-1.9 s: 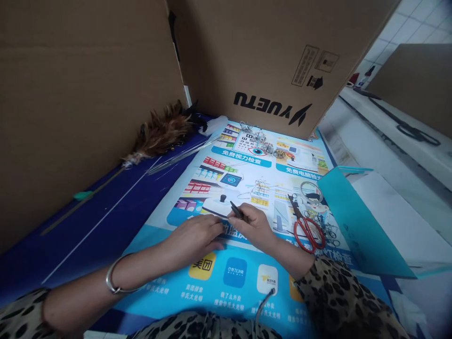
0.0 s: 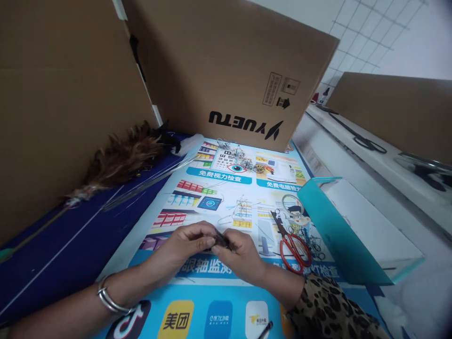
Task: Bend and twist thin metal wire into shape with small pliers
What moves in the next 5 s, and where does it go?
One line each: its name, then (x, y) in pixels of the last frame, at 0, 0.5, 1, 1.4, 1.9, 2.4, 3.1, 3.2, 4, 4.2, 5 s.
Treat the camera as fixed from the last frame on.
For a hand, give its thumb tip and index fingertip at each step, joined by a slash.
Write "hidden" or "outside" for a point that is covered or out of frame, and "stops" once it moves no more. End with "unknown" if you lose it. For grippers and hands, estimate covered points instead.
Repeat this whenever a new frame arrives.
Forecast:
small yellow-handled pliers: (225, 242) (233, 226) (224, 234) (223, 236) (222, 237) (222, 237) (222, 240) (222, 240) (226, 244) (227, 246) (227, 237)
thin metal wire piece: (214, 241) (202, 222) (198, 231) (198, 233) (204, 230) (208, 225) (207, 228) (207, 229) (210, 240) (210, 243) (202, 226)
left hand: (214, 239)/(217, 241) (199, 213)/(204, 216) (202, 215)/(204, 224) (205, 217)/(205, 226) (205, 219)/(205, 227) (205, 219)/(205, 228) (207, 219)/(207, 226) (207, 220)/(207, 227) (209, 232)/(212, 238) (210, 236)/(214, 241) (202, 214)/(204, 224)
right hand: (215, 248)/(228, 253) (227, 233)/(220, 225) (226, 235)/(224, 225) (227, 233)/(224, 226) (228, 234)/(224, 227) (224, 239)/(223, 228) (218, 245)/(226, 240) (217, 247)/(226, 242) (218, 255)/(233, 255) (220, 258)/(233, 257) (221, 242)/(226, 236)

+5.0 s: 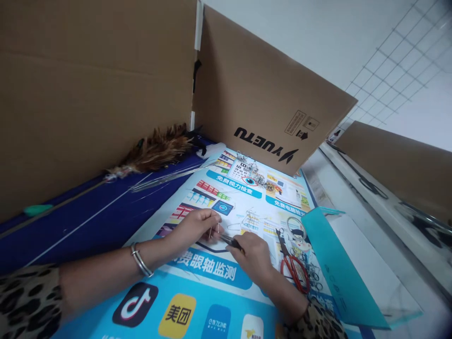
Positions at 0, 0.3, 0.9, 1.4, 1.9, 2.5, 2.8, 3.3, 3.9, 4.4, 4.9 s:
small yellow-handled pliers: (236, 244) (233, 241) (228, 247) (227, 247) (227, 247) (228, 250) (228, 251) (230, 252) (236, 243) stops
thin metal wire piece: (219, 227) (220, 227) (222, 235) (223, 236) (223, 236) (225, 236) (226, 240) (226, 243) (222, 229) stops
left hand: (222, 216)/(221, 225) (224, 218)/(220, 226) (225, 225)/(221, 232) (227, 226)/(221, 234) (226, 224)/(223, 233) (226, 229)/(225, 239) (225, 234)/(227, 243) (226, 238)/(229, 244) (225, 216)/(222, 227) (226, 221)/(223, 231) (226, 222)/(223, 233)
right hand: (230, 247)/(234, 242) (235, 244)/(235, 234) (230, 249)/(231, 237) (234, 245)/(231, 239) (229, 250)/(233, 247) (222, 254)/(231, 253) (224, 257)/(229, 257) (223, 259)/(229, 259) (233, 244)/(239, 243) (231, 245)/(238, 247) (232, 247)/(237, 248)

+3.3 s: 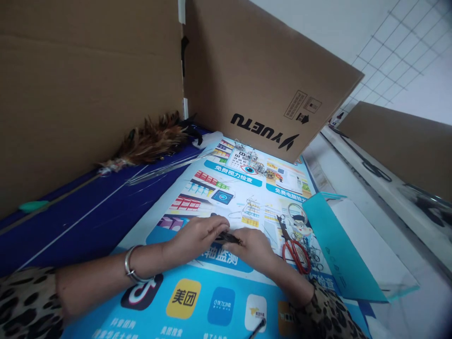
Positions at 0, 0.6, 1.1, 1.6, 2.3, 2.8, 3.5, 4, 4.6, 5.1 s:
small yellow-handled pliers: (232, 239) (237, 230) (236, 232) (235, 232) (236, 234) (237, 237) (237, 240) (237, 241) (237, 237) (229, 251)
thin metal wire piece: (227, 231) (222, 218) (224, 220) (224, 219) (228, 218) (229, 219) (230, 227) (229, 232) (226, 219) (231, 215)
left hand: (226, 227)/(230, 232) (224, 205)/(222, 216) (225, 210)/(223, 220) (226, 211)/(224, 221) (227, 213)/(225, 223) (225, 219)/(227, 226) (225, 227)/(228, 231) (225, 230)/(228, 234) (222, 207)/(224, 215) (225, 217)/(229, 210)
right hand: (225, 246)/(232, 246) (234, 232)/(240, 231) (233, 233)/(239, 235) (234, 235)/(239, 236) (234, 237)/(240, 240) (234, 242)/(241, 244) (232, 248)/(243, 250) (231, 250)/(243, 251) (229, 239)/(239, 244) (220, 258)/(230, 252)

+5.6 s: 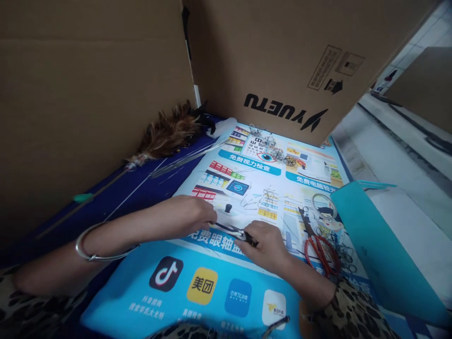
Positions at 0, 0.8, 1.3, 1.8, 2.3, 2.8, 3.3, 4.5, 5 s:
small yellow-handled pliers: (247, 237) (251, 232) (251, 232) (249, 233) (251, 231) (264, 219) (258, 222) (260, 216) (257, 219)
thin metal wire piece: (225, 224) (227, 221) (223, 220) (223, 220) (232, 221) (251, 203) (245, 206) (243, 207) (239, 210)
left hand: (210, 224)/(214, 225) (208, 232)/(221, 225) (204, 231)/(209, 226) (204, 229)/(206, 230) (220, 218)/(224, 225) (246, 193)/(245, 201) (239, 194)/(240, 199) (243, 203)/(245, 209) (242, 200)/(239, 210)
right hand: (237, 243)/(248, 243) (241, 235)/(251, 240) (241, 236)/(251, 240) (240, 237)/(251, 241) (241, 235)/(246, 231) (259, 223)/(258, 211) (250, 225)/(258, 224) (258, 219)/(265, 218) (257, 222)/(263, 217)

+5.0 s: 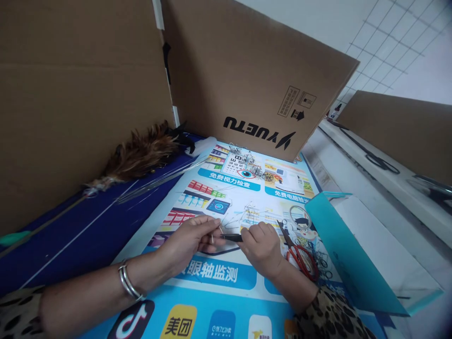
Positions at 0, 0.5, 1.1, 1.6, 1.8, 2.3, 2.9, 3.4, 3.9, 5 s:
small yellow-handled pliers: (238, 237) (237, 239) (236, 240) (235, 242) (235, 242) (235, 243) (237, 251) (238, 251) (238, 253) (258, 229)
thin metal wire piece: (219, 231) (218, 230) (218, 231) (220, 231) (218, 232) (222, 229) (225, 234) (227, 240) (228, 246) (230, 225)
left hand: (222, 220)/(219, 230) (221, 219)/(219, 229) (222, 220)/(218, 233) (223, 221)/(218, 234) (223, 220)/(219, 234) (223, 222)/(220, 235) (225, 234)/(221, 244) (225, 238)/(223, 248) (227, 243)/(223, 252) (223, 222)/(222, 231)
right hand: (238, 240)/(244, 234) (239, 240)/(245, 237) (239, 239)/(244, 238) (238, 242)/(244, 241) (236, 244)/(244, 243) (231, 251)/(242, 247) (230, 261)/(249, 262) (234, 263)/(253, 262) (237, 267)/(254, 263) (259, 218)/(245, 225)

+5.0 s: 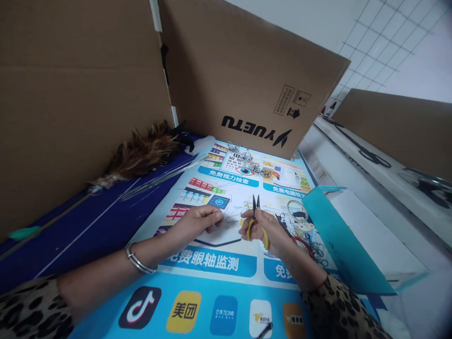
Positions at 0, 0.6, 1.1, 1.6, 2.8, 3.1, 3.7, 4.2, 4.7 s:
small yellow-handled pliers: (256, 220) (246, 230) (240, 226) (232, 230) (230, 235) (230, 235) (230, 237) (232, 238) (233, 241)
thin metal wire piece: (230, 217) (222, 214) (220, 216) (222, 221) (223, 225) (223, 225) (223, 226) (227, 227) (228, 230)
left hand: (224, 214)/(223, 223) (219, 207)/(219, 214) (217, 206)/(218, 215) (220, 210)/(221, 219) (223, 215)/(222, 223) (224, 215)/(223, 223) (223, 215)/(223, 223) (226, 218)/(226, 226) (226, 221)/(231, 229)
right hand: (257, 210)/(244, 217) (246, 226)/(234, 224) (240, 233)/(241, 220) (242, 232)/(235, 223) (238, 235)/(231, 225) (238, 234)/(232, 226) (238, 235)/(234, 229) (238, 238)/(239, 239) (234, 244)/(235, 242)

